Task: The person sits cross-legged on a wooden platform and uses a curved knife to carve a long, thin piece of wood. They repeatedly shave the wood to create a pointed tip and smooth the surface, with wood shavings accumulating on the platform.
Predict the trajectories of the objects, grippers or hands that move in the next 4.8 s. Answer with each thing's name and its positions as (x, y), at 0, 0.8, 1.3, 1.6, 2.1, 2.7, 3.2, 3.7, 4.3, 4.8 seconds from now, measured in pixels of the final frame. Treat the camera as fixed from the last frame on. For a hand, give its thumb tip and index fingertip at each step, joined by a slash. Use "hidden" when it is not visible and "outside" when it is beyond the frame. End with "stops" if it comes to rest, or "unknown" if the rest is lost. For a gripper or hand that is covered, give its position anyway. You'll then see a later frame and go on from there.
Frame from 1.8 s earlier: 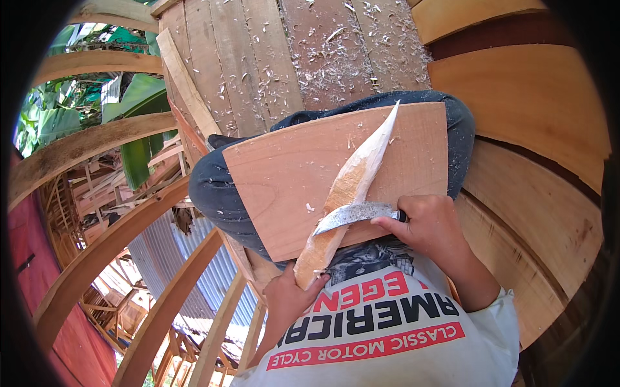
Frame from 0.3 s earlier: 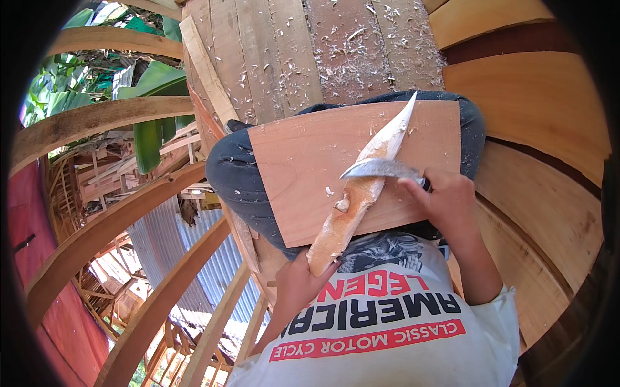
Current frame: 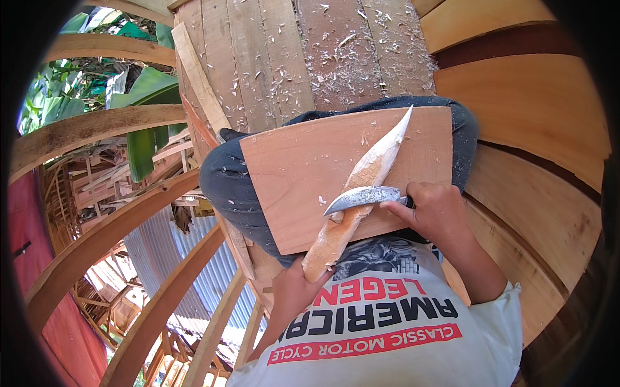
curved carving knife: (371, 195) (434, 116) (406, 141) (411, 151) (429, 139) (409, 138) (402, 137) (426, 132) (382, 149) (387, 136)
long pointed wood piece: (351, 206) (345, 205) (342, 203) (343, 204) (347, 207) (353, 195) (347, 198) (333, 218) (340, 212) (338, 220)
left hand: (332, 271)/(313, 260) (327, 272)/(312, 259) (325, 275)/(313, 263) (325, 276)/(313, 265) (326, 273)/(309, 263) (330, 267)/(306, 262) (327, 271)/(304, 264) (317, 286)/(293, 279) (325, 282)/(301, 278) (321, 285)/(297, 280)
right hand: (392, 193)/(423, 191) (434, 142)/(453, 156) (421, 148)/(441, 157) (423, 164)/(446, 178) (438, 152)/(457, 171) (416, 150)/(441, 157) (409, 149)/(438, 154) (429, 148)/(451, 164) (392, 159)/(427, 163) (397, 151)/(429, 162)

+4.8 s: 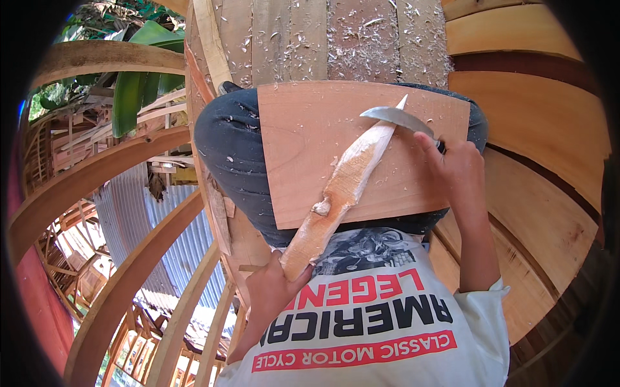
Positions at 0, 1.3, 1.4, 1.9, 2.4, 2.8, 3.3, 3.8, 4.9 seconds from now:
curved carving knife: (407, 120) (459, 100) (468, 103) (513, 105) (516, 107) (512, 106) (529, 123) (506, 116) (417, 135)
long pointed wood piece: (336, 199) (380, 84) (406, 86) (454, 131) (454, 128) (451, 131) (469, 139) (402, 135) (337, 218)
left hand: (311, 269)/(283, 261) (341, 251)/(332, 234) (356, 247)/(348, 233) (411, 215)/(409, 214) (513, 375)/(557, 321) unknown
right hand: (417, 135)/(442, 154) (446, 119)/(437, 143) (455, 120)/(443, 144) (470, 125)/(467, 118) (471, 123)/(473, 119) (468, 125)/(468, 116) (479, 142)/(478, 132) (494, 140)/(459, 149) (426, 150)/(442, 163)

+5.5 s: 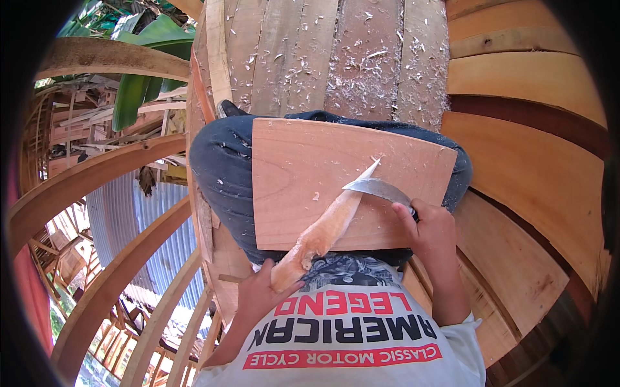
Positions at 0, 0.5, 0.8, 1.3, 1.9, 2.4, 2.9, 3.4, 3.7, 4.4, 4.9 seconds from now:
curved carving knife: (385, 191) (386, 175) (358, 195) (366, 195) (377, 171) (381, 168) (338, 195) (380, 156) (344, 189) (403, 141) (362, 182)
long pointed wood piece: (312, 244) (309, 245) (307, 246) (308, 245) (298, 247) (295, 247) (288, 242) (280, 241) (278, 244) (277, 246) (264, 246)
left hand: (302, 284)/(273, 273) (300, 285)/(273, 272) (297, 286)/(273, 271) (300, 286)/(275, 268) (293, 289)/(289, 262) (280, 288)/(290, 268) (270, 284)/(278, 277) (254, 273)/(276, 276) (252, 267)/(273, 279) (249, 259)/(272, 280) (248, 260)/(270, 273)
right hand: (391, 207)/(411, 216) (396, 191)/(414, 205) (377, 207)/(397, 215) (380, 210)/(400, 219) (387, 190)/(406, 202) (388, 188)/(405, 200) (355, 209)/(379, 214) (387, 180)/(402, 191) (360, 204)/(383, 204) (404, 163)/(416, 178) (376, 199)/(391, 210)

